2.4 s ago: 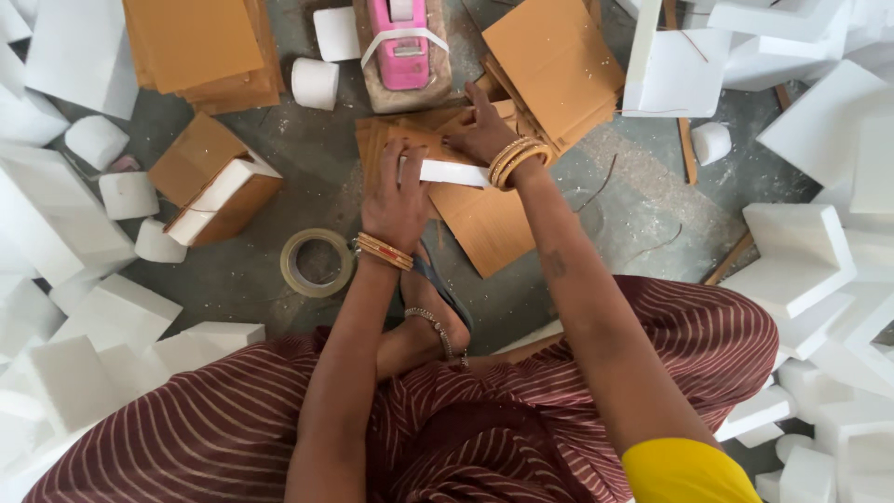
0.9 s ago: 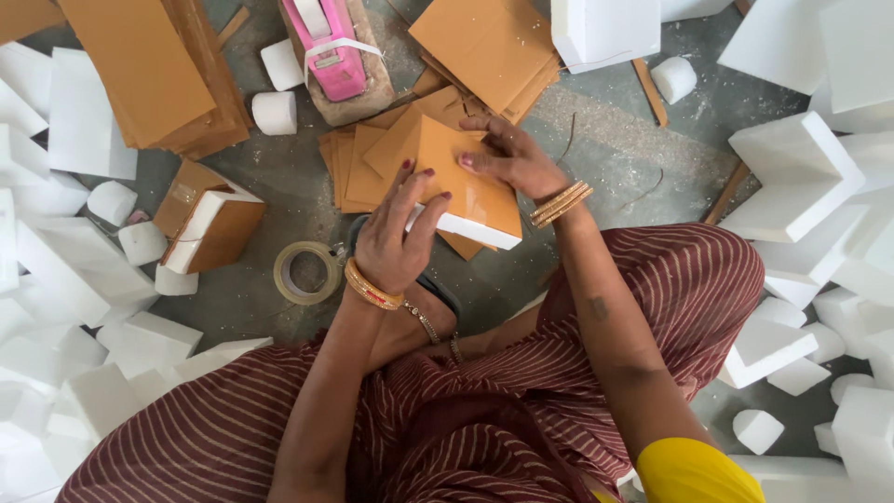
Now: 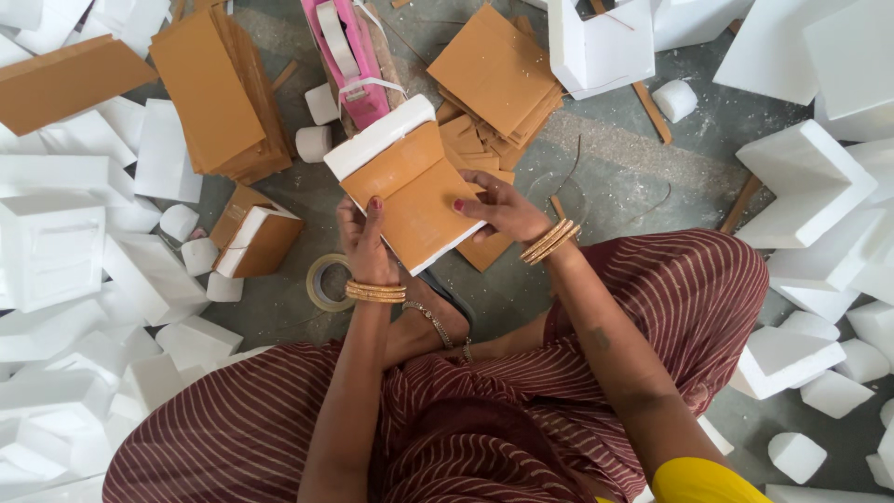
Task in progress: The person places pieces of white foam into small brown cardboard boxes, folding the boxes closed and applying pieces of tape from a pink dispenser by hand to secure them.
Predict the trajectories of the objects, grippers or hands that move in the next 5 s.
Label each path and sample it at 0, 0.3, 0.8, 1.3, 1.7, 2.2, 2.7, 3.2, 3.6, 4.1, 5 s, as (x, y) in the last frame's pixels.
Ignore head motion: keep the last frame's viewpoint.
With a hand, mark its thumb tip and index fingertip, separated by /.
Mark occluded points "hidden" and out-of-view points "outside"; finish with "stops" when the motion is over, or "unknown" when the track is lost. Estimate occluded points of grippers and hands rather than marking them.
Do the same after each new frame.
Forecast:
cardboard-covered foam corner: (408, 189) (434, 168) (522, 260) hidden hidden hidden hidden hidden hidden hidden hidden
cardboard-covered foam corner: (256, 233) (256, 233) (256, 233) (256, 233) (256, 233) (256, 233) (256, 233) (208, 195) (179, 188) (373, 155) (414, 229)
left hand: (376, 203)/(368, 192) (411, 216)/(396, 200) (426, 217)/(421, 211) (428, 203)/(426, 197) (432, 209)/(429, 201) (461, 225)/(455, 219) (450, 229)/(442, 218) (247, 176)/(217, 163) (175, 198)/(140, 186) (371, 233)/(371, 211) (402, 242)/(394, 217)
right hand: (459, 200)/(460, 174) (487, 185)/(494, 148) (548, 231)/(552, 205) outside (572, 216)/(584, 184) (555, 203)/(565, 178) (550, 199)/(556, 171) (541, 204)/(545, 178) (531, 199)/(534, 174) (491, 161)/(460, 138) (460, 221)/(458, 170)

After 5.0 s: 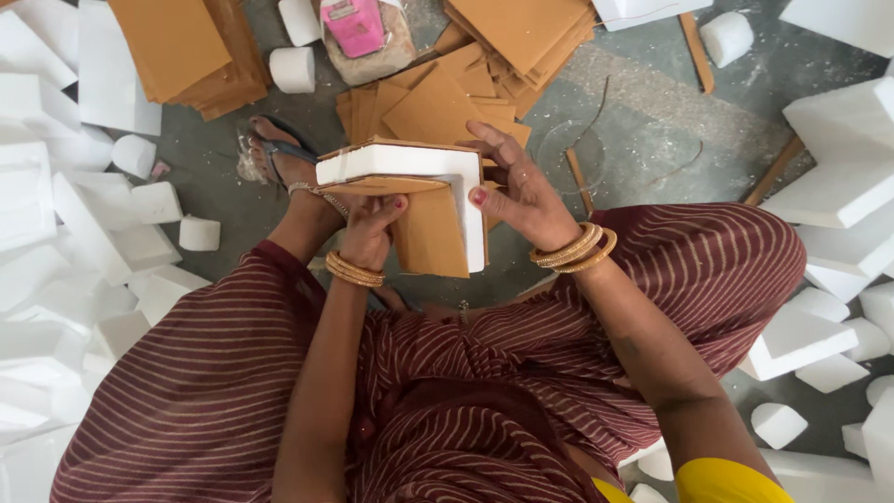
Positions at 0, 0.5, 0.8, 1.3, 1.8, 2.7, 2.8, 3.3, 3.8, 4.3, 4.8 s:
cardboard-covered foam corner: (416, 196) (429, 207) (433, 201) (434, 199) (429, 202) (347, 160) (335, 150) (326, 126) (321, 115) (321, 95) (336, 83)
piece of clear tape: hidden hidden hidden hidden hidden hidden hidden hidden outside (410, 93) (420, 93)
left hand: (402, 202)/(393, 169) (419, 208)/(403, 180) (428, 204)/(414, 184) (428, 207)/(413, 181) (427, 203)/(410, 184) (415, 173)/(394, 100) (404, 162)/(386, 95) (399, 139)/(382, 96) (400, 133)/(375, 100) (393, 94)/(372, 66) (394, 94)/(376, 65)
right hand: (472, 194)/(473, 126) (462, 208)/(473, 144) (472, 194)/(469, 152) (476, 194)/(473, 170) (474, 189)/(470, 158) (412, 164)/(385, 78) (402, 157)/(375, 70) (429, 144)/(417, 79) outside (417, 110)/(420, 109) (410, 104)/(431, 114)

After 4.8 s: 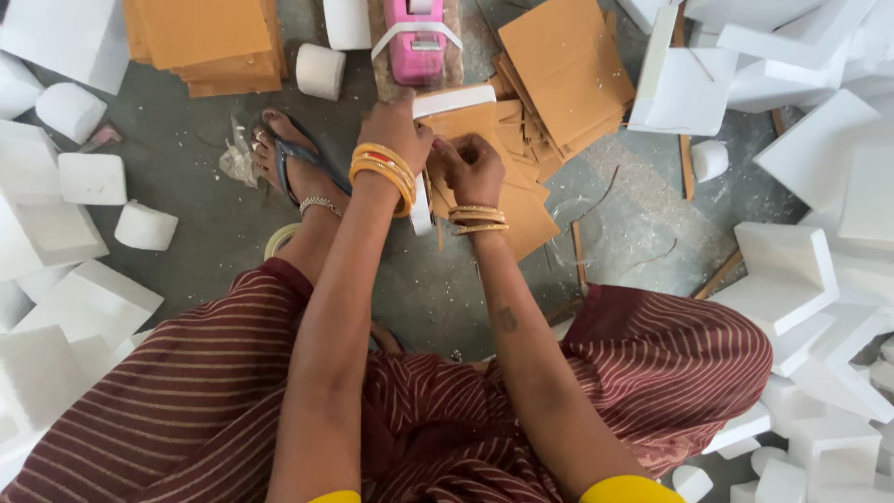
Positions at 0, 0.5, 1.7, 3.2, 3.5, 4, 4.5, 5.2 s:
cardboard-covered foam corner: (440, 129) (439, 131) (436, 154) (442, 140) (484, 178) (572, 262) hidden hidden
left hand: (423, 128)/(409, 93) (419, 143)/(410, 94) (431, 182)/(431, 151) (412, 137)/(403, 85) (438, 174)/(428, 95) (441, 163)/(449, 112) (413, 154)/(413, 106) (387, 187)/(379, 161)
right hand: (438, 143)/(451, 157) (515, 144)/(525, 134) (445, 150)/(466, 83) (471, 162)/(513, 86) (534, 192)/(559, 143) (620, 228)/(633, 200) outside (618, 209)/(634, 184)

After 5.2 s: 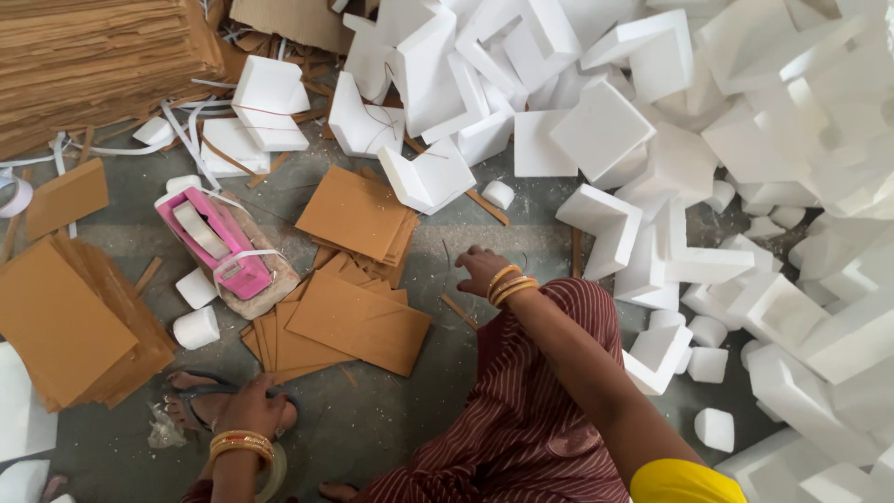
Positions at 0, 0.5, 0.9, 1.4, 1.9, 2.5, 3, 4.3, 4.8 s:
white foam corner piece: (426, 176) (426, 176) (426, 176) (426, 176) (426, 176) (426, 176) (426, 176) (363, 338) (355, 336)
long brown cardboard sheet: (359, 323) (359, 323) (359, 323) (359, 323) (359, 323) (359, 323) (359, 323) (320, 314) (321, 324)
left hand: (281, 397)/(269, 382) (267, 354)/(258, 330) (197, 382)/(187, 341) (287, 410)/(290, 386) (315, 394)/(319, 371) (303, 296)/(301, 280) (249, 423)/(242, 401) (314, 342)/(288, 314) (327, 343)/(298, 308)
right hand: (460, 289)/(461, 264) (455, 314)/(452, 291) (423, 427)/(415, 428) (428, 429)/(427, 425) (429, 419)/(427, 406) (429, 427)/(426, 419) (441, 322)/(440, 290) (363, 371)/(348, 335) (361, 379)/(353, 302)

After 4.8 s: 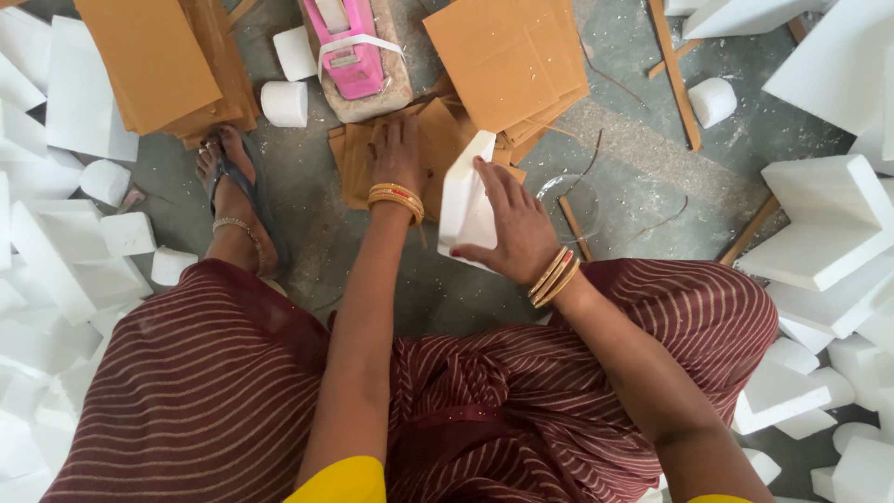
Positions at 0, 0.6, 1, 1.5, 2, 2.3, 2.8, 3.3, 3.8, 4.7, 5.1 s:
white foam corner piece: (469, 203) (464, 215) (461, 221) (460, 204) (434, 187) (431, 182) (427, 193) (426, 179) (406, 222) (389, 240) (395, 211)
long brown cardboard sheet: (432, 156) (410, 189) (407, 204) (421, 182) (437, 158) (428, 154) hidden hidden hidden hidden hidden
square brown cardboard sheet: (492, 64) (492, 64) (492, 64) (492, 64) (492, 64) (492, 64) (492, 64) (447, 23) (344, 179) (376, 214) (367, 219)
left hand: (426, 169)/(410, 114) (388, 181)/(375, 156) (384, 187)/(383, 184) (441, 215)/(430, 176) (406, 212)/(391, 199) (407, 211)/(394, 200) (413, 177)/(395, 148) (413, 167)/(401, 145) (409, 162)/(399, 147) (388, 211)/(411, 163) (409, 206)/(408, 162)
right hand: (456, 253)/(484, 158) (451, 266)/(481, 166) (443, 258)/(481, 172) (466, 225)/(494, 153) (461, 212)/(468, 173) (465, 218)/(472, 174) (458, 199)/(487, 151) (446, 96)/(507, 6) (426, 235)/(473, 142) (455, 200)/(461, 185) (438, 194)/(451, 175)

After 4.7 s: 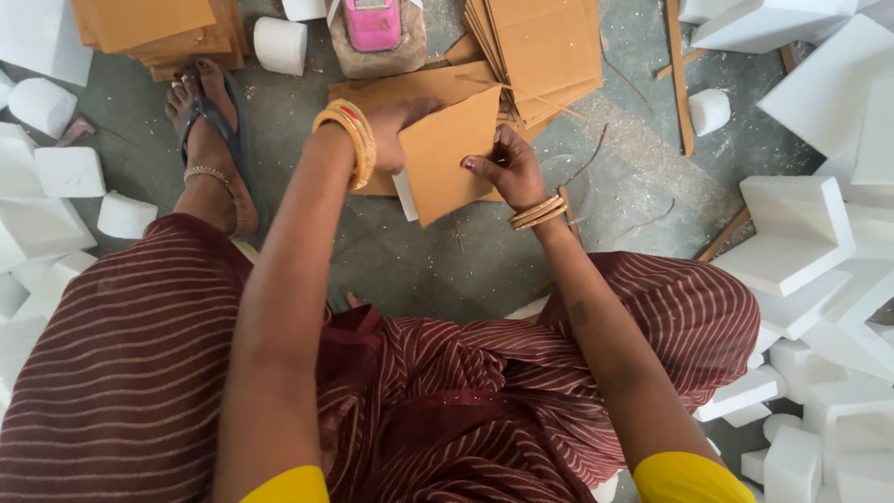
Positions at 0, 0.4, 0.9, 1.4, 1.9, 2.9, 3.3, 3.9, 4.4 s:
white foam corner piece: (407, 193) (415, 163) (440, 134) (445, 130) (449, 140) (427, 126) (431, 138) (432, 135) (407, 116)
square brown cardboard sheet: (450, 154) (441, 159) (442, 164) (444, 161) (446, 171) (432, 146) (437, 166) (439, 165) (412, 149)
left hand: (404, 162)/(432, 114) (435, 158)/(429, 113) (412, 131)/(415, 107) (419, 135)/(421, 106) (429, 145)/(430, 113) (413, 144)/(393, 120) (417, 147)/(397, 130) (417, 149)/(390, 122) (396, 121)/(375, 87)
right hand: (468, 161)/(477, 146) (453, 153)/(468, 135) (433, 144)/(470, 77) (435, 164)/(481, 93) (449, 142)/(463, 87) (453, 139)/(454, 106) (448, 148)/(455, 116) (444, 144)/(453, 113) (413, 124)/(423, 96)

